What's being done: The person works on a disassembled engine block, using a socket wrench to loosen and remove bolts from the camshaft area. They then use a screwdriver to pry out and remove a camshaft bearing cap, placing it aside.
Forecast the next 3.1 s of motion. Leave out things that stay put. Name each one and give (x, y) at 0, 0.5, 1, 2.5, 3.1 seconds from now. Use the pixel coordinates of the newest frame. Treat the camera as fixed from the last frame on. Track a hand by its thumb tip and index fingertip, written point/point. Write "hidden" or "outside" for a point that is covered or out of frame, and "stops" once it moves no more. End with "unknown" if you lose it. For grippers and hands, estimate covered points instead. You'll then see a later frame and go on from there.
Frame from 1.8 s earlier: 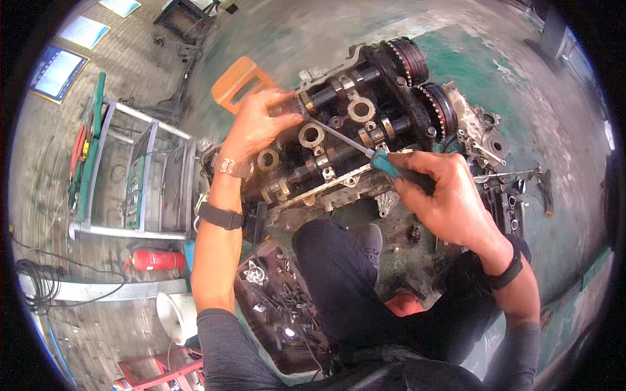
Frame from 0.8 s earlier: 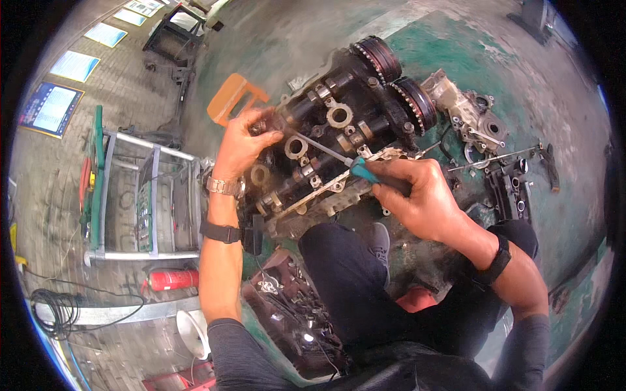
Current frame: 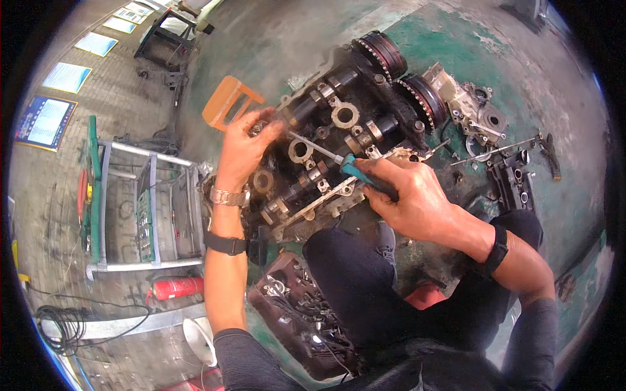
teal-handled screwdriver: (346, 163) (393, 126) (363, 121) (355, 128) (355, 128)
metal camshaft bearing cap: (277, 123) (250, 119) (357, 167) (422, 154) (435, 156)
dirty wad of cotton rag: hidden hidden (349, 189) (414, 177) (458, 180)
left hand: (283, 128)/(274, 113) (255, 111)/(255, 107) (314, 177)/(349, 149) (370, 158)/(414, 137) (384, 157)/(450, 136)
right hand: (375, 192)/(363, 166) (417, 163)/(417, 130) (391, 162)/(385, 124) (438, 204)/(440, 125) (451, 198)/(466, 155)

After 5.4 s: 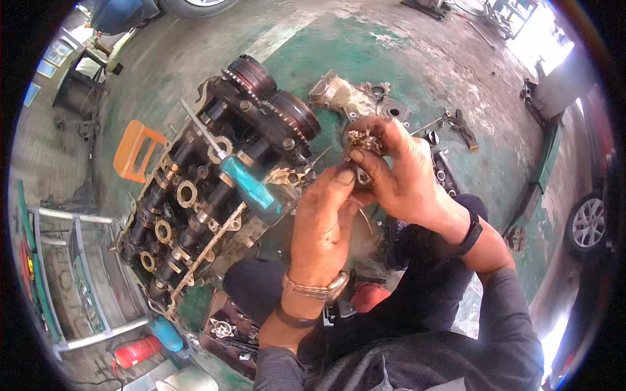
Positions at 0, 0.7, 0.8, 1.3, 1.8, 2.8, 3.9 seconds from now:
metal camshaft bearing cap: (360, 176) (342, 169) (340, 169) (351, 179) (355, 182) (315, 174) (324, 172)
dirty wad of cotton rag: (364, 143) (394, 102) (389, 113) (359, 155) (367, 164) (382, 144) (377, 138)
left hand: (334, 166)/(358, 163) (334, 183)/(337, 154) (329, 186)/(334, 154) (341, 181)/(338, 162) (348, 183)/(343, 168) (314, 193)/(297, 147) (306, 176)/(326, 157)
right hand: (352, 158)/(355, 132) (401, 102)/(378, 91) (398, 116)/(374, 98) (350, 181)/(336, 151) (364, 180)/(358, 156) (386, 155)/(365, 136) (360, 153)/(353, 138)

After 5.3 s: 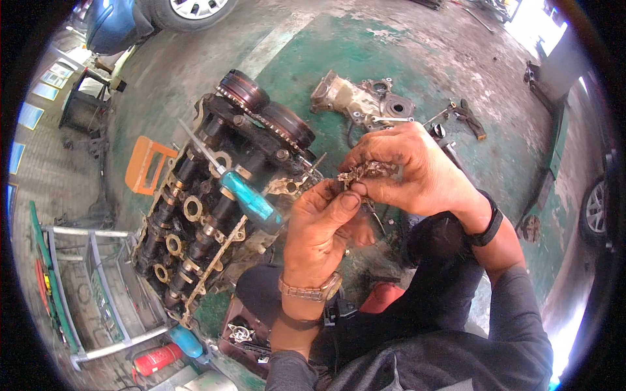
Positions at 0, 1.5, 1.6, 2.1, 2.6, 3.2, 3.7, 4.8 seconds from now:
metal camshaft bearing cap: (342, 189) (128, 276) (122, 290) (130, 295) (133, 285) (130, 290) (132, 286) (134, 283)
dirty wad of cotton rag: (366, 173) (283, 108) (221, 110) (176, 172) (182, 182) (187, 180) (178, 160) (188, 190)
left hand: (344, 191)/(356, 183) (128, 294)/(121, 268) (126, 307)/(116, 286) (132, 310)/(122, 291) (134, 300)/(126, 281) (132, 303)/(124, 283) (133, 299)/(126, 281) (135, 296)/(129, 280)
right hand: (361, 187)/(349, 170) (283, 127)/(273, 86) (227, 131)/(214, 95) (182, 178)/(174, 168) (194, 184)/(179, 184) (194, 178)/(183, 175) (182, 164)/(177, 157) (203, 190)/(190, 191)

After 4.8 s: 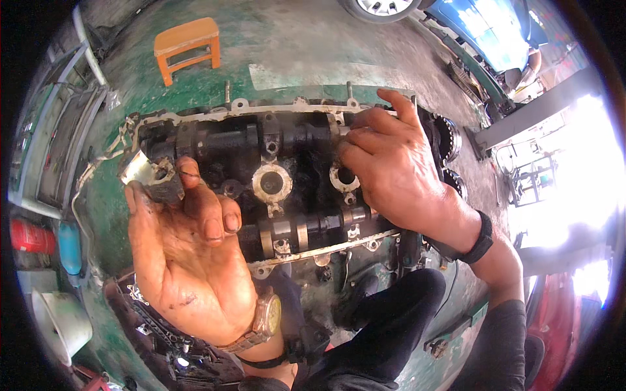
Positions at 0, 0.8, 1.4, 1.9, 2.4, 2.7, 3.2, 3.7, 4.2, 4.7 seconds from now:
metal camshaft bearing cap: (152, 176) (138, 182) (150, 175) (155, 174) (148, 178) (153, 173) (148, 179) (136, 188) (132, 188) (131, 186)
dirty wad of cotton rag: (345, 147) (344, 126) (343, 108) (339, 129) (346, 135) (341, 109) (340, 128) (344, 139) (351, 133) (343, 107)
left hand: (126, 201)/(147, 162) (117, 205)/(133, 165) (125, 198)/(144, 166) (131, 195)/(151, 162) (126, 202)/(142, 167) (133, 198)/(149, 166) (127, 204)/(143, 167) (118, 216)/(133, 187) (112, 214)/(132, 182) (110, 213)/(131, 178)
right hand: (364, 166)/(350, 151) (350, 121)/(351, 104) (349, 121)/(347, 105) (352, 138)/(348, 122) (358, 144)/(353, 133) (342, 114)/(343, 105) (353, 138)/(353, 131) (356, 151)/(356, 146) (352, 139)/(361, 131) (344, 111)/(347, 106)

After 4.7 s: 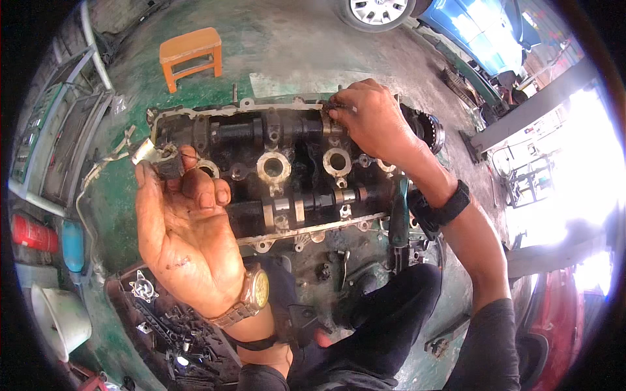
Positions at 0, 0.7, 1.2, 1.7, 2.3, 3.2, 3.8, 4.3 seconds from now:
teal-handled screwdriver: (401, 186) (401, 186) (401, 186) (401, 186) (401, 186) (401, 186) (391, 176) (406, 202)
metal camshaft bearing cap: (156, 157) (271, 171) (312, 165) (330, 157) (332, 153) (338, 153) stops
dirty wad of cotton rag: (335, 108) (371, 157) (466, 200) (461, 223) (456, 220) (420, 241) (378, 247) hidden
left hand: (134, 181)/(158, 151) (266, 193)/(255, 148) (317, 175)/(301, 150) (326, 171)/(318, 148) (327, 171)/(318, 141) (276, 156)/(265, 136) (166, 108)/(178, 108) (232, 129)/(234, 104)
right hand: (335, 111)/(338, 106) (379, 159)/(382, 146) (470, 204)/(464, 195) (464, 225)/(461, 218) (462, 223)/(457, 218) (427, 244)/(421, 230) (392, 217)/(367, 221) (396, 258)/(387, 248)

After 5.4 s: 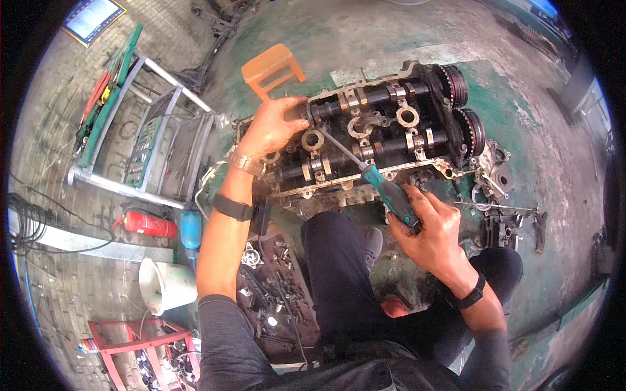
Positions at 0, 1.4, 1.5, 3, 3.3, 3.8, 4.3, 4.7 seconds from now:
teal-handled screwdriver: (368, 171) (364, 170) (364, 169) (363, 167) (363, 167) (363, 169) (355, 173) (350, 177)
left hand: (302, 123)/(304, 102) (304, 127)/(303, 103) (304, 127)/(303, 103) (296, 108)/(301, 103) stops
right hand: (396, 215)/(406, 184) (378, 210)/(395, 199) (378, 210)/(396, 200) (383, 210)/(398, 197) (387, 209)/(400, 193) (381, 210)/(396, 195) (371, 217)/(388, 202) (369, 221)/(384, 200)

